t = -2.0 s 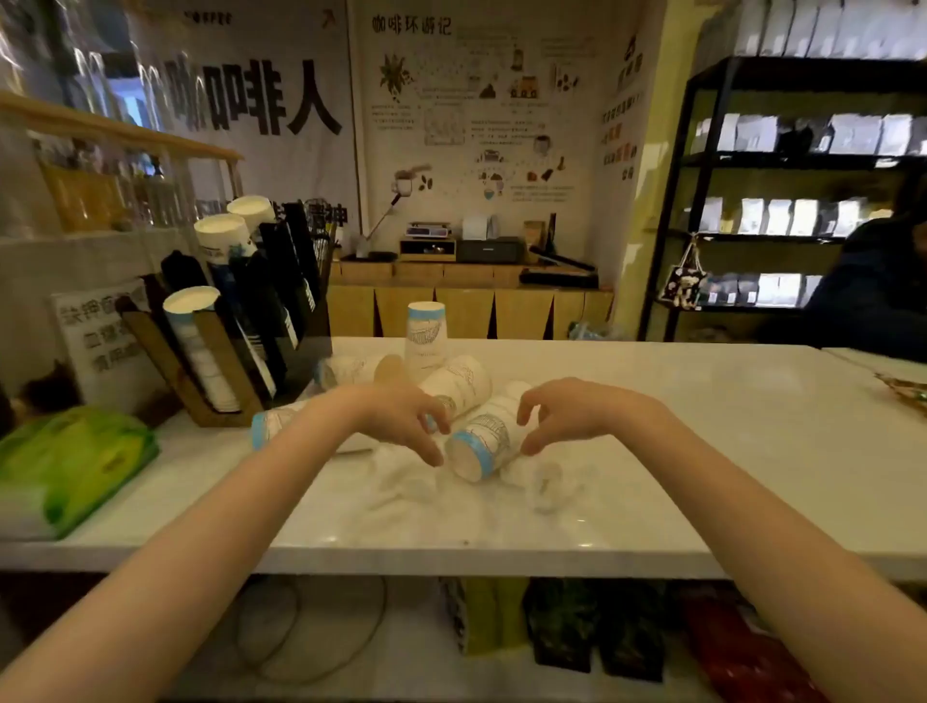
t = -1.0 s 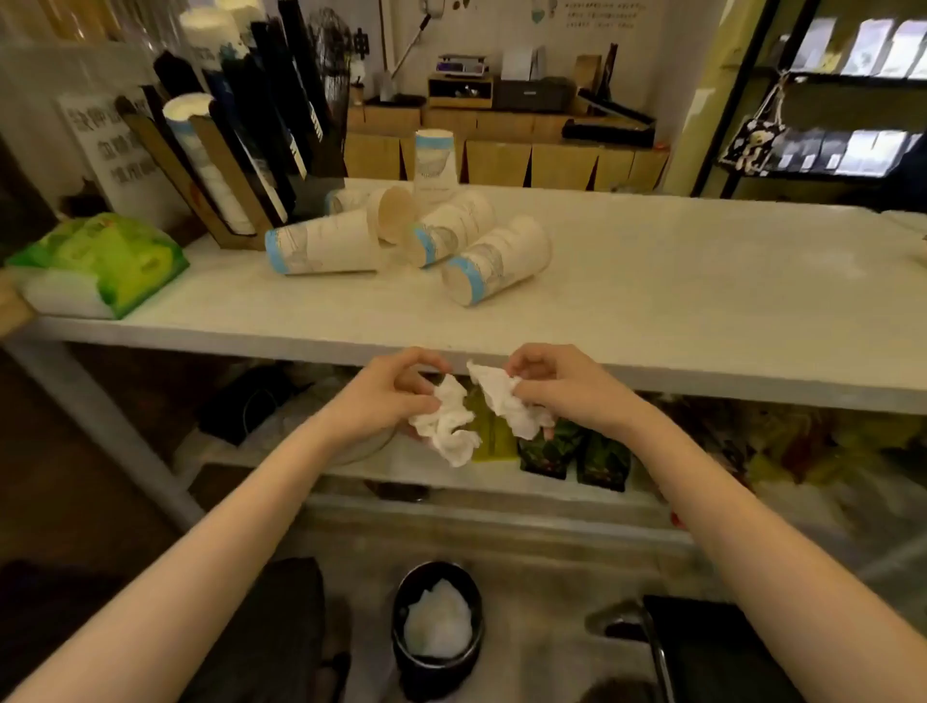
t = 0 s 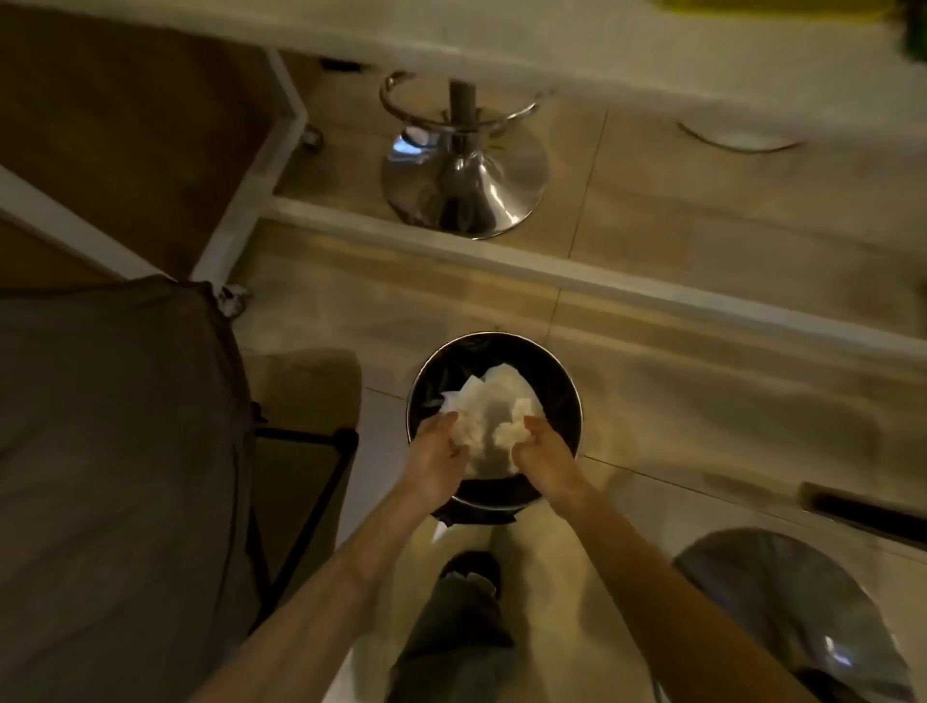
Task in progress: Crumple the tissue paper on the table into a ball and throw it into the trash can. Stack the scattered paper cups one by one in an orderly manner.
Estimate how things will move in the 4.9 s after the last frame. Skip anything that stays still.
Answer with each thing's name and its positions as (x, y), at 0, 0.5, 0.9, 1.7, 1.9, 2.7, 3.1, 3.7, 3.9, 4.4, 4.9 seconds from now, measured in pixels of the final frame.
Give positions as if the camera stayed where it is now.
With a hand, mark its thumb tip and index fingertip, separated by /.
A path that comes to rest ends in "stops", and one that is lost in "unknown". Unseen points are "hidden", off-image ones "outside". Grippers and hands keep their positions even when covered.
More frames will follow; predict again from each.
crumpled white tissue: (468, 426) (461, 404) hidden hidden hidden hidden hidden hidden hidden hidden hidden
right hand: (516, 438)/(527, 415) (531, 450)/(535, 404) unknown

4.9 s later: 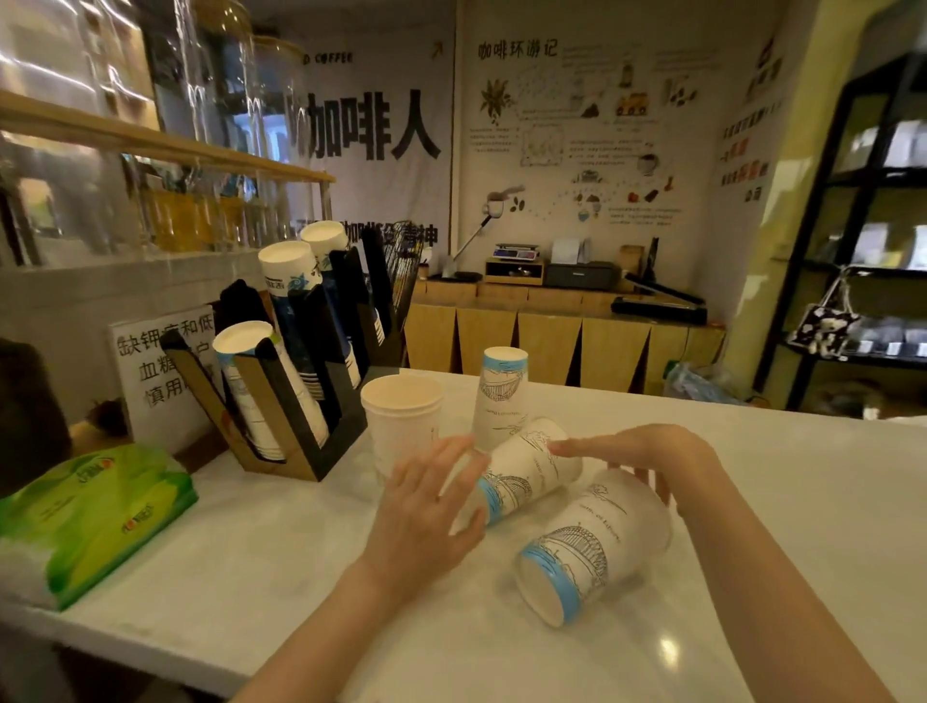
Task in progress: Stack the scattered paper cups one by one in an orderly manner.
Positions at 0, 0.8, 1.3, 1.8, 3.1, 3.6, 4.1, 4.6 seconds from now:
white paper cup with blue base: (403, 432) (403, 432) (403, 432) (403, 432) (417, 439) (457, 323) (523, 257) (505, 365)
paper cup with blue-green base: (524, 470) (524, 470) (558, 430) (548, 348) (427, 378) hidden hidden hidden
paper cup with dome drawing: (594, 546) (594, 546) (479, 321) (407, 342) hidden hidden hidden hidden
left hand: (485, 506)/(482, 451) (527, 506)/(494, 443) (499, 398)/(446, 332) (432, 394)/(366, 342) (446, 491)/(393, 412) (422, 342)/(378, 294) (535, 240)/(510, 180) (516, 341)/(490, 305)
right hand: (549, 449)/(609, 461) (544, 496)/(562, 502) (570, 376)/(546, 369) (585, 324)/(592, 312) (398, 401)/(423, 353) (511, 325)/(509, 299) (501, 341)/(528, 307) (500, 431)/(507, 395)

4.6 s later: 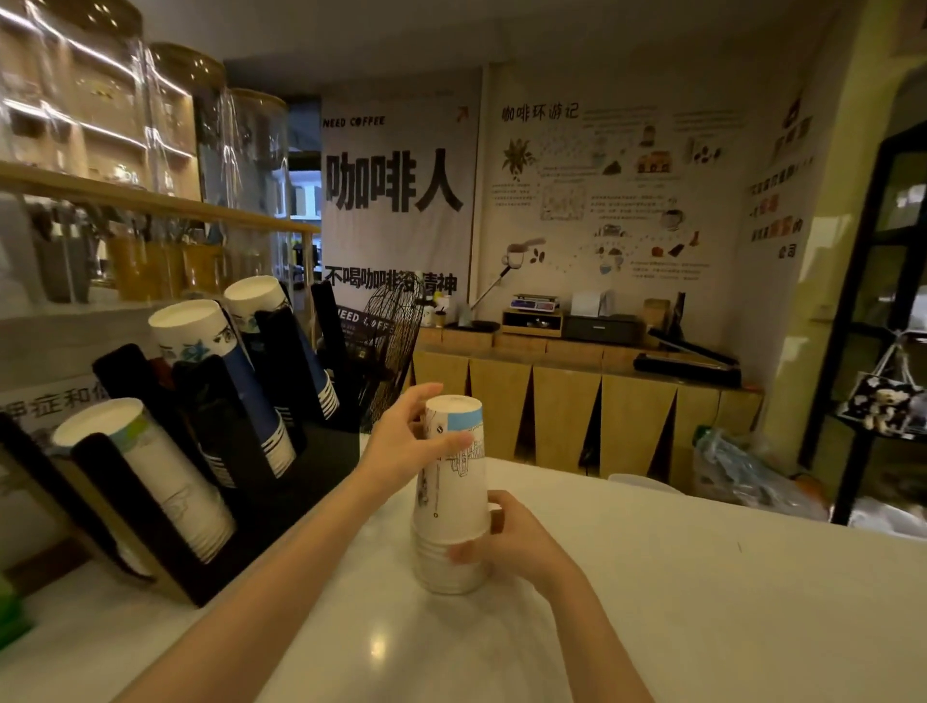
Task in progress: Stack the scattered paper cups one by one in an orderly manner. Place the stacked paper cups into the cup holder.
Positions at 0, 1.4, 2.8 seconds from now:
white paper cup with blue base: (452, 467) (311, 312) (80, 417)
short stack of paper cups: (450, 575) (126, 382) hidden
left hand: (470, 434)/(444, 383) (260, 415)/(226, 302) (88, 418)/(80, 361)
right hand: (444, 554)/(467, 496) (286, 367)/(301, 349) (153, 459)/(185, 463)

